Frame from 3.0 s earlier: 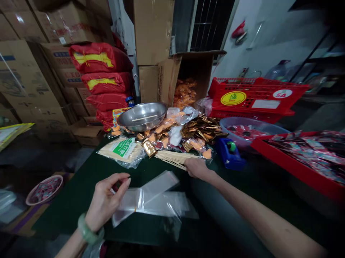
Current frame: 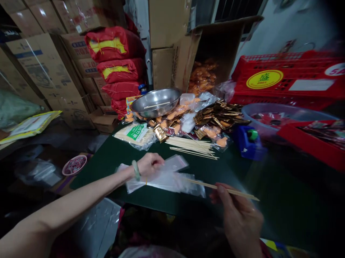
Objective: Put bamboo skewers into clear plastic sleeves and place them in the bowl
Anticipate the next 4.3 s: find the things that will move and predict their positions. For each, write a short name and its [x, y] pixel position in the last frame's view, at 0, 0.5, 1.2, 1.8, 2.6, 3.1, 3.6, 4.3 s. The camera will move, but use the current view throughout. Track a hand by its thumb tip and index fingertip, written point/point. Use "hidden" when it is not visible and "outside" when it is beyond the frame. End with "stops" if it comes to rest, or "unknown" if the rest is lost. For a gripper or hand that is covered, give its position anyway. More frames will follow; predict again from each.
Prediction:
small bunch of bamboo skewers: [221, 188] [220, 188] [187, 168] [166, 170] [215, 170] [207, 169] [188, 169] [265, 164]
clear plastic sleeve: hidden hidden [172, 181] [160, 176] [174, 180] [178, 179] [171, 175] [232, 164]
left hand: [164, 167]/[166, 168] [164, 178]/[165, 179] [172, 175]/[168, 180] [163, 166]/[166, 172] [175, 175]/[171, 179] [177, 175]/[173, 179] [184, 175]/[179, 179] [163, 184]/[162, 168]
right hand: [218, 187]/[216, 186] [222, 188]/[220, 187] [188, 164]/[188, 167] [172, 164]/[168, 164] [225, 164]/[223, 170] [216, 163]/[213, 169] [193, 163]/[190, 171] [262, 159]/[257, 163]

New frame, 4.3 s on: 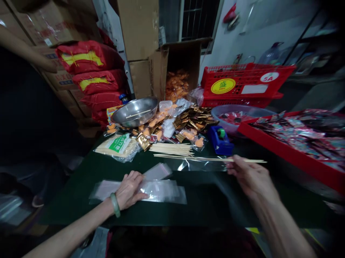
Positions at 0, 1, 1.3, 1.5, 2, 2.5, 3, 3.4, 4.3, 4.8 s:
small bunch of bamboo skewers: [226, 161] [146, 175] [145, 176] [153, 172] [175, 163] [184, 176] [193, 181] [191, 197] [195, 195] [184, 198]
clear plastic sleeve: [204, 165] [145, 178] [145, 178] [153, 174] [175, 168] [188, 170] [193, 181] [188, 195] [195, 195] [179, 196]
left hand: [147, 196]/[145, 179] [157, 151]/[157, 148] [161, 151]/[159, 149] [162, 144]/[164, 146] [179, 150]/[187, 156] [191, 157]/[191, 167] [201, 140]/[198, 148] [203, 157]/[198, 152] [185, 161]/[190, 166] [176, 154]/[177, 162]
right hand: [223, 157]/[222, 161] [158, 149]/[154, 138] [161, 142]/[163, 145] [165, 142]/[168, 150] [184, 148]/[177, 151] [250, 153]/[248, 160] [254, 211]/[246, 194] [207, 162]/[205, 161] [205, 161]/[201, 162] [186, 159]/[196, 154]

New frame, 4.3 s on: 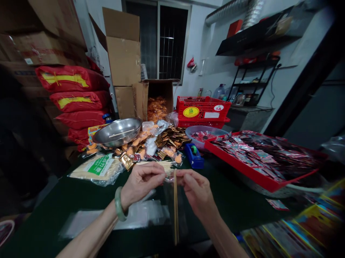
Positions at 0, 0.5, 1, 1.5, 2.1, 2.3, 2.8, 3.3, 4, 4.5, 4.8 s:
small bunch of bamboo skewers: [176, 208] [168, 214] [126, 131] [129, 132] [123, 136] stops
clear plastic sleeve: [176, 208] [164, 212] [125, 133] [129, 133] [123, 136] stops
small bunch of bamboo skewers: hidden hidden hidden hidden [154, 169] [161, 152] [169, 169] [173, 166] [174, 164] [202, 171] [185, 184]
left hand: [166, 177]/[170, 181] [158, 171]/[161, 178] [123, 111]/[119, 118] [134, 130]/[135, 128] [138, 177]/[138, 181] [149, 170]/[149, 171] [176, 167]/[173, 171] [172, 164]/[169, 171] [178, 166]/[174, 171] [148, 169]/[149, 170] [144, 204]/[145, 208]
right hand: [181, 175]/[179, 177] [167, 175]/[175, 170] [180, 179]/[177, 176] [175, 181]/[171, 181] [162, 167]/[162, 171] [160, 159]/[162, 163] [171, 168]/[170, 164] [178, 159]/[180, 162] [178, 158]/[181, 162] [200, 166]/[207, 170] [190, 177]/[190, 178]

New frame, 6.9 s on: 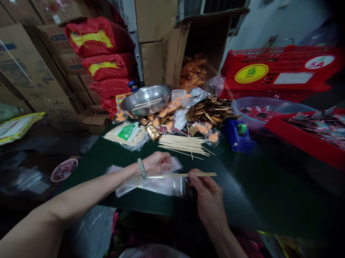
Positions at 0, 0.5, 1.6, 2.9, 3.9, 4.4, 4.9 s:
small bunch of bamboo skewers: [182, 175] [190, 165] [181, 159] [194, 154] [239, 148] [205, 142] [201, 150]
clear plastic sleeve: [166, 182] [173, 171] [169, 165] [174, 162] [220, 155] [192, 157] [194, 161]
left hand: [170, 166]/[168, 167] [180, 158]/[174, 151] [192, 152]/[185, 145] [184, 147]/[181, 151] [165, 145]/[161, 142] [219, 135]/[211, 147] [220, 126]/[213, 138]
right hand: [191, 174]/[191, 174] [199, 162]/[201, 163] [184, 157]/[185, 155] [203, 150]/[204, 154] [248, 143]/[250, 142] [215, 127]/[230, 111] [209, 132]/[226, 104]

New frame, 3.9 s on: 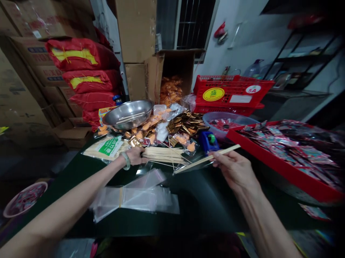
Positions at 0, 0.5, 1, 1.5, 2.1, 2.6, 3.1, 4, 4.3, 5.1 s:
small bunch of bamboo skewers: [208, 159] [178, 156] [174, 164] [169, 181] [171, 178] [167, 181] [180, 174] [197, 213] [185, 206] [180, 208]
clear plastic sleeve: [194, 166] [167, 170] [167, 176] [167, 184] [170, 182] [166, 184] [179, 175] [191, 213] [182, 207] [178, 210]
left hand: [148, 159]/[145, 156] [187, 150]/[183, 160] [185, 143]/[184, 153] [188, 148]/[186, 156] [189, 159]/[197, 163] [185, 149]/[188, 150] [190, 139]/[189, 139] [195, 151]/[196, 145] [188, 155]/[185, 156] [180, 163]/[178, 164]
right hand: [213, 154]/[215, 153] [184, 143]/[195, 129] [181, 147]/[191, 125] [189, 146]/[190, 139] [192, 154]/[186, 156] unknown

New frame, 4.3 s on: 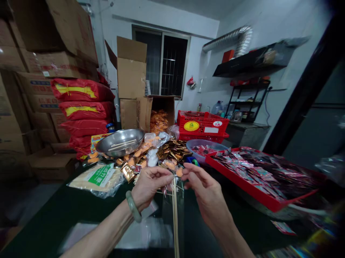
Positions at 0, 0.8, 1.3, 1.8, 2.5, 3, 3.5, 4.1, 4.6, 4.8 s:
small bunch of bamboo skewers: [176, 216] [172, 216] [171, 222] [164, 214] [138, 178] [132, 141] [126, 143] stops
clear plastic sleeve: [174, 216] [171, 216] [171, 222] [163, 214] [137, 180] [132, 141] [126, 144] stops
small bunch of bamboo skewers: hidden hidden hidden hidden hidden hidden hidden [164, 174] [174, 172] [173, 176]
left hand: [175, 177]/[174, 179] [170, 183]/[169, 185] [164, 179]/[170, 186] [168, 181]/[165, 173] [138, 153]/[135, 158] [135, 136]/[134, 135] unknown
right hand: [185, 174]/[183, 169] [177, 184]/[175, 183] [175, 183]/[174, 182] [170, 181]/[168, 183] [171, 179]/[167, 183] unknown

